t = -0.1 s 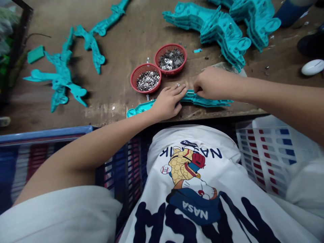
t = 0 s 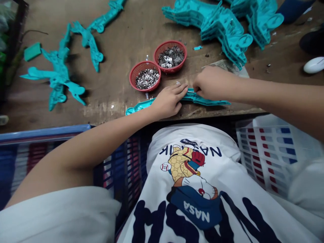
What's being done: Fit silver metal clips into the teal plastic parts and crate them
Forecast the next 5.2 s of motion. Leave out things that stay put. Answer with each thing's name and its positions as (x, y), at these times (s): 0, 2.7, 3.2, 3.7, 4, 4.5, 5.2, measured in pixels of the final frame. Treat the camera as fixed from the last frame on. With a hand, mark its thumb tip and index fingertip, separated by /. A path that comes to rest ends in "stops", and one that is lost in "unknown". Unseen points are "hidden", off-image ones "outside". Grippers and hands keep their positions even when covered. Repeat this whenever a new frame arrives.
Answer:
teal plastic part: (182, 94) hidden (169, 93) (169, 98) (169, 97) (171, 96) (173, 97)
left hand: (175, 105)/(189, 89) (171, 107)/(172, 86) (151, 104)/(149, 96) (157, 109)/(152, 99) (159, 107)/(160, 97) (165, 105)/(165, 93) (164, 105)/(162, 94)

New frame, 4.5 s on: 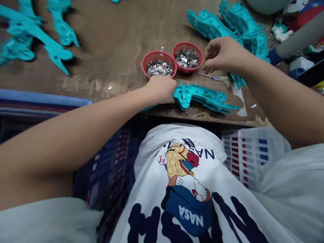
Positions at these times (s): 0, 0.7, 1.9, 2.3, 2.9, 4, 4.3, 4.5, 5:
thin metal pick tool: (211, 77) (211, 77) (211, 77) (211, 77) (211, 77) hidden hidden (211, 68) (196, 89)
teal plastic part: (183, 95) (184, 94) (186, 98) (185, 98) (180, 95) (188, 96) (176, 95) stops
left hand: (171, 101)/(172, 91) (172, 101)/(170, 90) (171, 99)/(176, 94) (171, 100)/(178, 95) (166, 99)/(168, 93) (183, 107)/(191, 84) (189, 113)/(195, 91) (189, 112)/(195, 88) (184, 109)/(189, 92)
right hand: (205, 75)/(204, 66) (206, 94)/(208, 92) unknown

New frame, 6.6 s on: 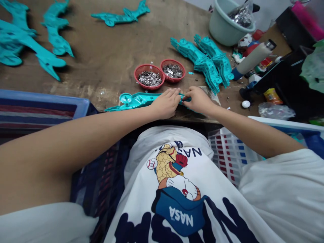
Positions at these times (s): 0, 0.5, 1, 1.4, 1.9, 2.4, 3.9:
thin metal pick tool: (182, 95) (191, 91) (184, 98) (187, 96) (189, 97) (195, 81) hidden
left hand: (173, 110)/(179, 98) (173, 111)/(179, 97) (173, 111)/(180, 95) (172, 111)/(180, 94) (170, 110)/(184, 95) (171, 108)/(181, 93) (146, 107)/(143, 99)
right hand: (183, 102)/(182, 102) (188, 96)/(189, 97) (187, 95)/(185, 97) (195, 101)/(187, 101) (194, 102)/(190, 106) (194, 87)/(190, 86) (185, 110)/(181, 93)

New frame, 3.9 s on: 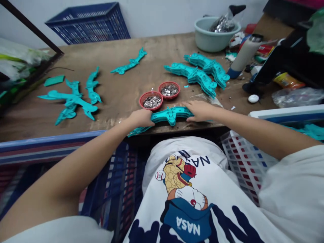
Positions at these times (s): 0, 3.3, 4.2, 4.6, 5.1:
stack of teal plastic parts: (171, 117) (144, 82) stops
teal plastic part: (92, 86) (62, 48) (181, 116) (181, 119) (176, 112)
teal plastic part: (72, 99) (72, 99) (72, 99) (72, 99) (30, 70)
left hand: (153, 125)/(150, 119) (83, 64)/(73, 59) (166, 121)/(163, 122) (127, 104)/(122, 106) (54, 75)/(29, 66)
right hand: (187, 119)/(180, 106) (184, 104)/(178, 102) (189, 115)/(189, 110) (190, 118)/(189, 111) (189, 101)/(186, 90)

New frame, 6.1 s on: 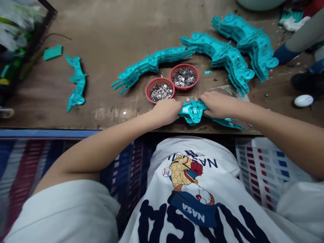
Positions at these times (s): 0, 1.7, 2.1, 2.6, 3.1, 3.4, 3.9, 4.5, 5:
left hand: (177, 115)/(178, 107) (179, 115)/(181, 112) (180, 114)/(183, 109) (178, 115)/(177, 109) (178, 115)/(177, 109) (178, 115)/(178, 108) (180, 108)/(176, 96) (167, 86)/(161, 87) (173, 81)/(173, 84)
right hand: (204, 110)/(200, 104) (184, 71)/(183, 73) (205, 98)/(204, 98) (215, 107)/(216, 107) (215, 107)/(217, 107) (215, 106)/(216, 107) (219, 102)/(213, 100) (213, 102)/(208, 103) (177, 79)/(171, 75)

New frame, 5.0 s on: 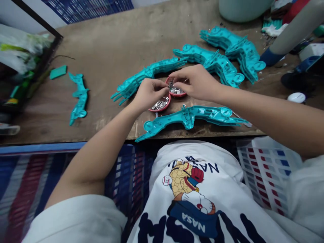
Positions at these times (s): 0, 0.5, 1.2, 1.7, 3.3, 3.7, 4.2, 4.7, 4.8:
thin metal pick tool: (240, 118) (240, 118) (240, 118) (240, 118) (240, 118) (234, 111) (228, 104) (222, 97) (237, 82)
teal plastic part: (188, 117) (188, 117) (188, 117) (188, 117) (191, 113) (196, 110) stops
left hand: (168, 90)/(169, 93) (164, 97)/(166, 96) (172, 93)/(173, 95) (177, 99)/(178, 96) (188, 127)/(199, 109) (197, 121)/(206, 92) (196, 118)/(204, 103) (194, 116)/(204, 101) (195, 117)/(204, 105)
right hand: (172, 89)/(166, 85) (171, 88)/(178, 85) (171, 88)/(172, 91) (208, 96)/(202, 99) (237, 96)/(229, 95) (241, 100)/(236, 100) (221, 109)/(218, 109) (224, 93)/(220, 93) (221, 92)/(217, 90)

